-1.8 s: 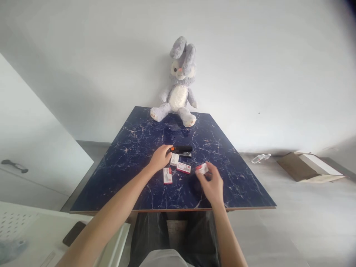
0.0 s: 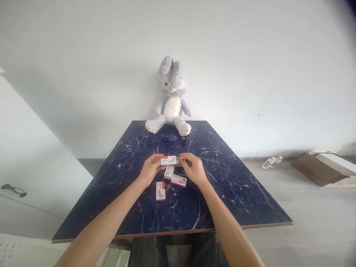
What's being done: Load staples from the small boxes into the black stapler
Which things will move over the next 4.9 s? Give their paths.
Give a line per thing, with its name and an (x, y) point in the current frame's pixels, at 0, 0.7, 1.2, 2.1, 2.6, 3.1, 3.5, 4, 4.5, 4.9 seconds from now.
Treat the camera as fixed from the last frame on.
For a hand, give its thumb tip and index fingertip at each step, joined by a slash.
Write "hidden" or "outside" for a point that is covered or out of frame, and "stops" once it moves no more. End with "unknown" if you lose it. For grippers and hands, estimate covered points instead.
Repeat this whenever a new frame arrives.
red and white staple box: (169, 160) (164, 159) (163, 158) (162, 154) (170, 158) (172, 162) (182, 175) stops
strip of staples: hidden (171, 165) (171, 165) (187, 155) (181, 156) (181, 158) (189, 155) (187, 159) stops
left hand: (164, 159)/(163, 157) (159, 153)/(158, 149) (157, 153)/(157, 151) (157, 153)/(154, 152) (164, 161)/(165, 155) (166, 162)/(167, 161) (175, 172)/(175, 170) (165, 163)/(166, 159) stops
right hand: (182, 161)/(179, 161) (173, 168)/(170, 164) (174, 171)/(175, 173) (191, 153)/(189, 156) (184, 155)/(183, 159) (181, 158)/(182, 161) (188, 154)/(192, 156) (188, 161)/(188, 160) (184, 164)/(184, 162) (189, 163)/(189, 161)

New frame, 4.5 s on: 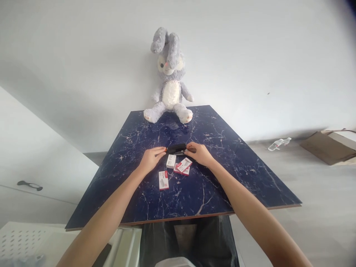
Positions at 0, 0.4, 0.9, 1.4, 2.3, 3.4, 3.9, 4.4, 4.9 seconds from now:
red and white staple box: (184, 165) (184, 165) (184, 165) (184, 165) (184, 165) (199, 177) (201, 183) (181, 178) (157, 178)
red and white staple box: (181, 170) (181, 170) (181, 170) (181, 170) (181, 170) (181, 170) (181, 170) (168, 185) (160, 167)
strip of staples: (187, 150) (189, 150) (196, 150) hidden hidden hidden hidden hidden hidden
left hand: (165, 153)/(167, 150) (165, 153)/(167, 150) (165, 153)/(167, 150) (163, 153)/(165, 148) (164, 155)/(165, 147) (176, 166)/(175, 164) (173, 163)/(175, 163) (160, 152)/(163, 153) (158, 149)/(159, 151)
right hand: (185, 153)/(185, 150) (191, 151)/(191, 149) (199, 151)/(199, 150) (187, 153)/(188, 152) (195, 153)/(195, 148) (199, 180)/(201, 176) (200, 189)/(202, 178) (182, 184)/(188, 179) (161, 185)/(161, 174)

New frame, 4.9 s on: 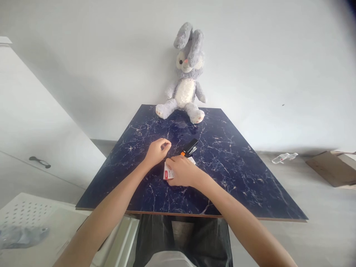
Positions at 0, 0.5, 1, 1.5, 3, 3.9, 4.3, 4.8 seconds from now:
red and white staple box: (169, 171) (175, 147) (180, 151) (179, 153) (179, 152) (179, 152) (179, 151) (183, 152)
red and white staple box: (180, 161) (173, 151) (181, 157) hidden (179, 159) stops
red and white staple box: (167, 177) (172, 155) (180, 161) hidden (179, 162) stops
small white staple box: (191, 160) (191, 160) (191, 160) (195, 165) (180, 141) stops
left hand: (170, 144)/(170, 146) (170, 148)/(170, 150) (180, 156)/(178, 151) (181, 162)/(183, 148) (182, 161)/(180, 145) (180, 161)/(181, 149) (182, 159)/(181, 151) (184, 160)/(185, 148)
right hand: (169, 179)/(171, 169) (174, 147)/(180, 141) (188, 146)/(190, 139) (193, 171)/(196, 165) (189, 149)/(187, 147) (189, 150)/(187, 146) (188, 150)/(187, 146) (192, 144)/(189, 142)

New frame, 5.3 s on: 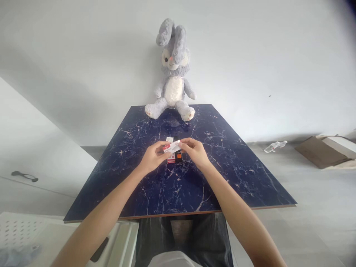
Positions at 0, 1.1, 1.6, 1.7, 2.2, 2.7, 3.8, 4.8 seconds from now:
black stapler: (179, 154) (179, 154) (178, 148) (178, 148) (178, 148) (178, 148) (178, 148) (220, 133)
red and white staple box: (172, 147) (172, 153) (171, 152) (171, 152) (170, 153) (172, 155) (171, 153) (212, 136)
red and white staple box: (171, 156) hidden (171, 159) (171, 159) (171, 159) (171, 161) (171, 160) (212, 141)
red and white staple box: (171, 161) hidden (171, 162) (171, 162) (171, 162) (171, 164) (171, 163) (212, 144)
small white staple box: (170, 139) (170, 139) (170, 139) (170, 139) (170, 141) (170, 143) (170, 143) (209, 130)
left hand: (172, 153)/(171, 144) (172, 161)/(173, 149) (172, 162)/(172, 149) (172, 162)/(172, 147) (171, 164)/(171, 142) (169, 150)/(171, 147) (173, 163)/(170, 142) (216, 145)/(209, 133)
right hand: (180, 143)/(180, 143) (178, 146)/(176, 146) (182, 148)/(180, 145) (181, 147)/(179, 146) (181, 147)/(179, 146) (181, 147)/(179, 147) (181, 148)/(179, 147) (220, 136)/(220, 134)

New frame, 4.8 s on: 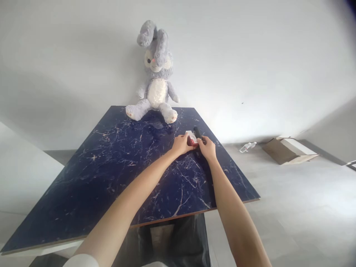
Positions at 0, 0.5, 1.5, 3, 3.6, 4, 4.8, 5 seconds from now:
black stapler: (199, 136) (214, 135) (212, 135) (212, 135) (212, 134) (198, 134) (119, 137) (118, 139)
red and white staple box: (192, 139) (208, 139) (206, 139) (206, 139) (206, 139) (206, 139) (111, 139) (108, 141)
red and white staple box: (192, 144) (208, 143) stops
red and white staple box: (192, 147) (208, 145) stops
small white staple box: (189, 133) (204, 133) (202, 133) (202, 133) (202, 133) (202, 133) (114, 134) (112, 135)
left hand: (196, 148)/(190, 136) (209, 146)/(200, 133) (160, 154)/(162, 149) (159, 152)/(160, 146) (138, 149)/(140, 147) (126, 147)/(129, 145) (110, 140)/(109, 138) (111, 142)/(107, 137)
right hand: (199, 139)/(200, 137) (218, 136)/(219, 134) (163, 154)/(160, 148) (166, 150)/(163, 144) (214, 136)/(213, 139) (199, 136)/(198, 140) (115, 140)/(124, 138) (126, 133)/(127, 134)

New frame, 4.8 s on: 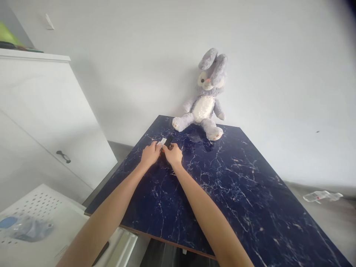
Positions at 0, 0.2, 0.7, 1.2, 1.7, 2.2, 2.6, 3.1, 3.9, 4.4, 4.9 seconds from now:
black stapler: (168, 143) (166, 145) (167, 144) (174, 148) (173, 148) (174, 149) (175, 149) (175, 149) (181, 149) stops
red and white staple box: (160, 144) (158, 145) (157, 145) (159, 145) (160, 143) (160, 144) (158, 146) (152, 145) (173, 150) stops
left hand: (160, 145)/(158, 142) (161, 146)/(157, 141) (162, 149)/(159, 142) (163, 149)/(159, 143) (160, 152)/(165, 146) (159, 154)/(165, 147) (152, 145)/(154, 139) (152, 148)/(153, 144) (169, 152)/(171, 151) (171, 152)/(174, 146) (169, 153)/(173, 147)
right hand: (164, 146)/(170, 145) (174, 141)/(173, 141) (177, 150)/(172, 142) (183, 149)/(180, 140) (190, 154)/(187, 146) (194, 154)/(190, 147) (192, 156)/(185, 152) (191, 151)/(188, 149) (183, 155)/(180, 155) (183, 154)/(182, 154) (186, 154)/(185, 153)

